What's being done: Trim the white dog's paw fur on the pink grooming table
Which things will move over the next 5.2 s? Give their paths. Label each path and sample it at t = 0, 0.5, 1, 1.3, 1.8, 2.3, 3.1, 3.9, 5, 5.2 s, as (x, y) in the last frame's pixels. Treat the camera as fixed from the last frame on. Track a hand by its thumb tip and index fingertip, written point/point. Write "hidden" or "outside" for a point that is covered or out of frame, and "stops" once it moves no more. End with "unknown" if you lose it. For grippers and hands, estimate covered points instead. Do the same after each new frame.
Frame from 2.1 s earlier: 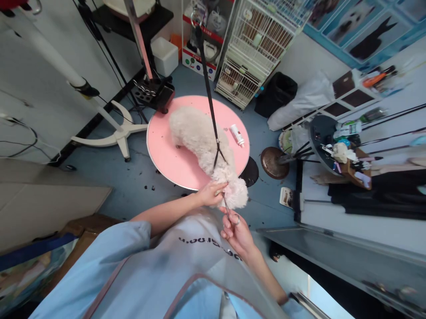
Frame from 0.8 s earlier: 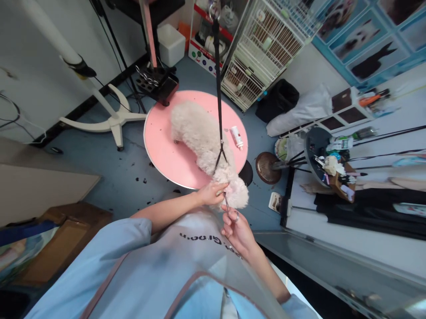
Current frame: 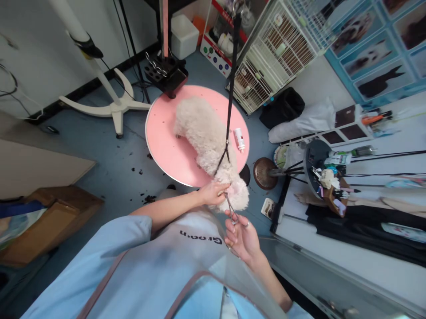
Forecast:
metal scissor-like forceps: (231, 209) (238, 210) (241, 208) (243, 206) (245, 204) (246, 202) (270, 188) hidden (226, 169) (224, 177)
small white dog: (207, 142) (208, 142) (208, 143) (208, 143) (211, 143) (219, 136) (213, 145) (210, 142) (215, 149) (216, 150)
left hand: (224, 194)/(230, 185) (228, 194)/(233, 185) (230, 192)/(234, 188) (231, 191)/(234, 189) (236, 195)/(238, 189) (229, 181)/(230, 183) (239, 172)/(238, 163) (232, 166)/(223, 156) (213, 167)/(212, 162) (214, 171)/(212, 165)
right hand: (236, 215)/(227, 213) (241, 218)/(234, 212) (246, 216)/(237, 210) (248, 210)/(238, 210) (263, 216)/(242, 210) (264, 215)/(241, 209) (269, 195)/(266, 190) unknown

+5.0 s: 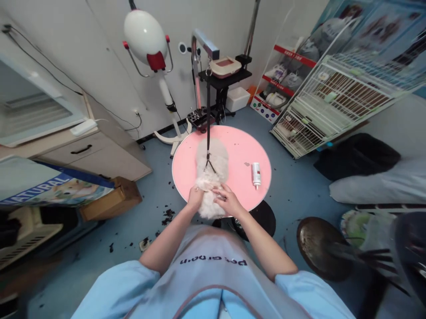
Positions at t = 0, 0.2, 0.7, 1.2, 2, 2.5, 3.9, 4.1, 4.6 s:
metal scissor-like forceps: (219, 196) (216, 204) (211, 199) (213, 196) (201, 192) (204, 190) hidden hidden hidden
white nozzle bottle: (256, 174) (256, 174) (256, 174) (256, 174) (256, 174) (256, 174) (234, 189) stops
left hand: (205, 189)/(208, 184) (199, 190)/(201, 184) (197, 196)/(201, 192) (197, 198)/(200, 186) (193, 184)/(194, 183) (191, 197)/(195, 195) (210, 196)/(210, 184) stops
right hand: (214, 200)/(211, 190) (210, 205)/(207, 198) (207, 197)/(207, 193) (206, 196)/(207, 197) (195, 194)/(201, 195) (199, 190)/(199, 192) (220, 189)/(226, 186) (219, 188)/(223, 187) (225, 186)/(226, 187)

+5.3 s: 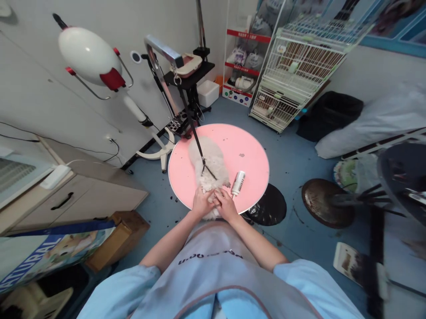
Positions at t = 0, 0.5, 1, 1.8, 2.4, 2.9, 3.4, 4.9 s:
small white dog: (209, 169) (209, 169) (209, 168) (209, 169) (209, 167) (204, 160) stops
left hand: (218, 200)/(214, 188) (218, 200)/(215, 189) (218, 202)/(215, 190) (214, 199)/(213, 190) (211, 198)/(212, 190) (202, 187)/(205, 176) (201, 190)/(202, 179) (206, 188)/(206, 176)
right hand: (214, 199)/(212, 191) (215, 193)/(218, 194) (216, 194)/(217, 196) (216, 194)/(217, 196) (216, 196)/(218, 198) (206, 183)/(206, 186) stops

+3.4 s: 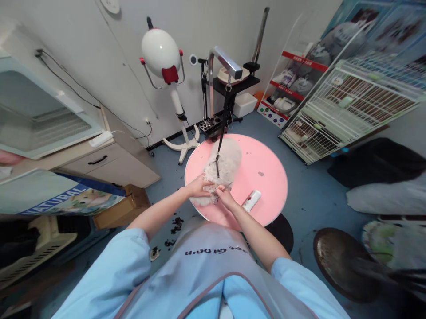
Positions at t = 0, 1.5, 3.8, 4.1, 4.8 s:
metal scissor-like forceps: hidden hidden hidden (238, 208) (244, 201)
left hand: (211, 194)/(215, 184) (216, 194)/(218, 183) (211, 185)/(214, 173) (226, 188)/(226, 178) (219, 166)/(221, 162)

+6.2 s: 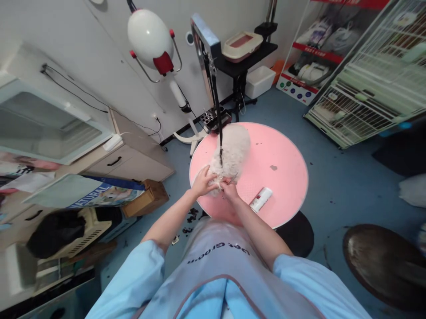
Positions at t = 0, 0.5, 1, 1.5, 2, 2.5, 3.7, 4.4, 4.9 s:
metal scissor-like forceps: (229, 190) (227, 198) (215, 204) (215, 201) (217, 203) (222, 183) (231, 172) (236, 183) (234, 195)
small white dog: (227, 157) (227, 159) (228, 157) (227, 158) (227, 154) (224, 144) (228, 159) stops
left hand: (218, 186)/(216, 176) (216, 189)/(217, 180) (217, 188)/(217, 180) (218, 188)/(217, 182) (214, 173)/(213, 171) (224, 167)/(218, 169) (224, 184)/(223, 175) (228, 186)/(228, 182) (223, 189)/(220, 184)
right hand: (220, 183)/(219, 183) (220, 197)/(220, 196) (211, 204)/(214, 210) (210, 208)/(213, 209) (212, 211)/(212, 208) (220, 192)/(222, 179) (226, 176)/(226, 179) (225, 183)/(224, 183) (226, 197)/(225, 192)

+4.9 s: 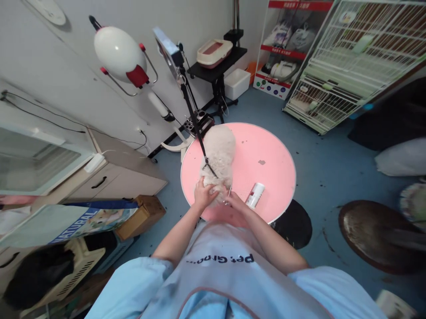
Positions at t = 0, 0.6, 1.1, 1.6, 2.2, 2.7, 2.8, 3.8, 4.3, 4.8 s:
metal scissor-like forceps: (228, 195) (218, 203) (218, 204) (217, 204) (216, 203) (214, 201) (214, 203) (216, 206) (207, 171) (189, 151)
small white dog: (217, 159) (216, 159) (217, 160) (216, 160) (216, 160) (216, 160) (216, 159) (211, 158) (207, 149) (208, 146)
left hand: (217, 191)/(213, 186) (215, 190)/(212, 183) (215, 191)/(212, 184) (214, 190)/(211, 183) (214, 191)/(210, 185) (213, 191)/(210, 184) (213, 191)/(210, 184) (206, 181)/(203, 178) (205, 154)/(203, 157) (183, 140)/(186, 142)
right hand: (220, 198)/(218, 194) (216, 208)/(216, 211) (219, 209)/(217, 212) (217, 212)/(213, 210) (216, 210)/(213, 211) (215, 211)/(211, 211) (215, 212)/(212, 213) (215, 211)/(212, 208) (202, 173)/(206, 167) (189, 157)/(191, 155)

